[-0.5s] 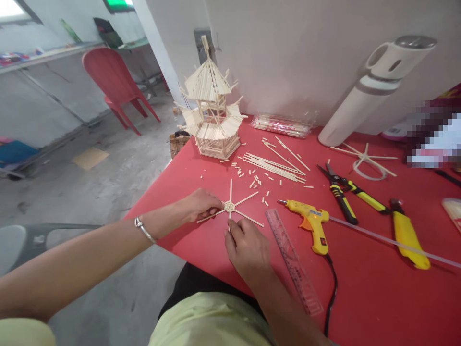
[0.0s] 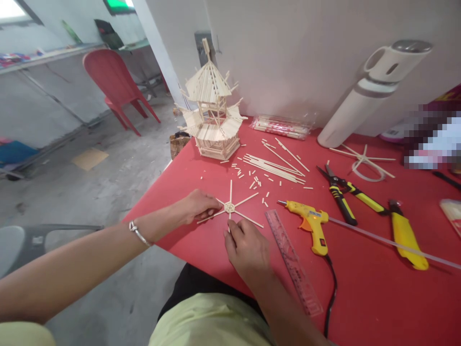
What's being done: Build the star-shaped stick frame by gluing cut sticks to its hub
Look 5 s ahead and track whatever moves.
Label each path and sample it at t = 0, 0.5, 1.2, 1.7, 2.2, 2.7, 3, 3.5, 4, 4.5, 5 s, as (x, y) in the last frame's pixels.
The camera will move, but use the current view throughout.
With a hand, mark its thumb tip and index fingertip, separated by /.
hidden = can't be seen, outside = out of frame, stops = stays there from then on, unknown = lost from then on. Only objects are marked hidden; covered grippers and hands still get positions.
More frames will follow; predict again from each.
six-spoke wooden stick frame with hub: (229, 208) (230, 208) (221, 206) (216, 203) stops
yellow hot glue gun: (310, 216) (310, 216) (310, 216) (310, 216) (310, 216) (308, 213) (309, 214) (310, 217) (292, 204) (255, 199) (238, 215)
short cut wooden stick: hidden hidden hidden hidden hidden hidden hidden (248, 170) (199, 207) stops
left hand: (225, 205)/(215, 212) (213, 215)/(210, 214) (197, 209)/(196, 212) (196, 198)/(198, 200) (244, 174)/(247, 177) (255, 171)/(256, 177) (259, 175)/(258, 179) (246, 173)/(246, 174) (200, 208)/(196, 208) stops
right hand: (229, 231)/(229, 222) (245, 228)/(246, 219) (241, 229)/(244, 232) (250, 226)/(251, 221) (316, 230)/(316, 223) (314, 235)/(318, 233) (315, 237)/(317, 234) (319, 236)/(319, 231) (281, 229)/(286, 213) (247, 216)/(254, 209) (232, 228)/(237, 225)

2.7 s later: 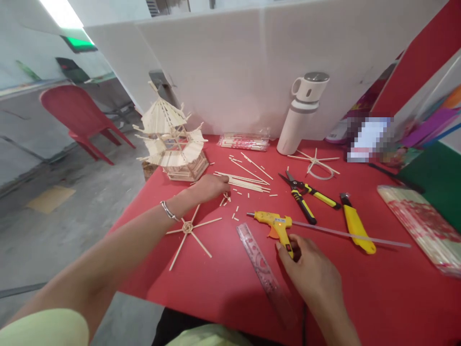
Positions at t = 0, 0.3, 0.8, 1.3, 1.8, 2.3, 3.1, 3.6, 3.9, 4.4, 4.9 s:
yellow hot glue gun: (277, 223) (278, 223) (279, 226) (253, 220) (222, 220) (208, 240) (210, 221) (213, 219) (211, 219) (208, 219) (201, 223)
short cut wooden stick: hidden hidden (214, 192) (168, 239) (172, 238) (170, 241) (175, 235) (170, 239) (172, 238) (170, 233) (171, 228)
left hand: (224, 190)/(226, 195) (227, 193)/(228, 198) (213, 194)/(213, 196) (168, 240)/(164, 241) (172, 243)/(167, 242) (170, 241)/(164, 242) (173, 235)/(170, 237) (172, 239)/(168, 241) (174, 239)/(173, 238) (171, 236)/(173, 233) (169, 233)/(172, 230)
right hand: (283, 244)/(288, 240) (285, 246)/(287, 242) (288, 244)/(289, 238) (243, 249)/(251, 229) (213, 240)/(224, 230) (201, 256)/(209, 250) (201, 237)/(216, 227) (211, 233)/(220, 225) (211, 234)/(219, 224) (206, 235)/(215, 223) (195, 237)/(207, 225)

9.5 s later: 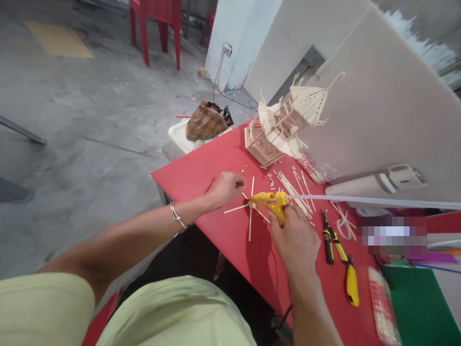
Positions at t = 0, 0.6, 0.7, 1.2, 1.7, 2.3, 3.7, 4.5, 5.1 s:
yellow hot glue gun: (276, 201) (277, 201) (277, 201) (275, 203) (276, 199) (266, 188) (262, 188) (262, 187) (263, 184)
right hand: (274, 213)/(281, 210) (275, 213)/(282, 210) (275, 213)/(283, 210) (274, 215)/(282, 211) (276, 213)/(284, 209) (271, 200)/(277, 195) (268, 202)/(274, 194) (269, 200)/(274, 195) (270, 196)/(275, 191)

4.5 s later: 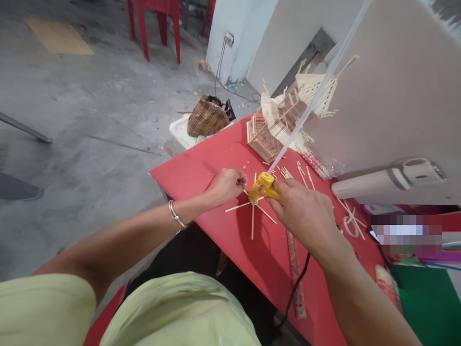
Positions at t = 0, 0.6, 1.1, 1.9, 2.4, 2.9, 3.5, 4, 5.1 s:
yellow hot glue gun: (264, 185) (266, 181) (267, 181) (299, 204) (311, 231) stops
short cut wooden stick: (246, 183) (246, 182) (245, 182) (243, 191) (251, 195) (254, 196) stops
left hand: (239, 185)/(245, 186) (239, 185)/(245, 186) (239, 185)/(244, 186) (248, 193)/(244, 191) (254, 198)/(245, 195) (255, 198)/(251, 197) (258, 201)/(251, 198) stops
right hand: (272, 198)/(276, 192) (272, 194)/(278, 188) (274, 194)/(278, 187) (306, 215)/(308, 225) (329, 242)/(322, 245) (258, 224)/(252, 217) stops

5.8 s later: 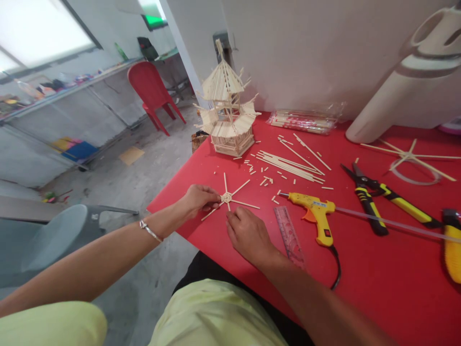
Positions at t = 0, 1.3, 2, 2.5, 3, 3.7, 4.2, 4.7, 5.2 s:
left hand: (224, 198)/(220, 199) (200, 201)/(205, 208) (196, 195)/(200, 197) (196, 195)/(203, 196) (203, 198)/(206, 200) (244, 185)/(240, 191) (261, 161)/(249, 172) (268, 175)/(269, 178) (272, 177)/(267, 178)
right hand: (229, 221)/(227, 215) (237, 215)/(240, 213) (243, 219)/(246, 219) (236, 225)/(238, 223) (233, 230)/(236, 228) (287, 216)/(285, 212) (297, 220)/(292, 216) (307, 216)/(303, 214) (314, 214)/(314, 214)

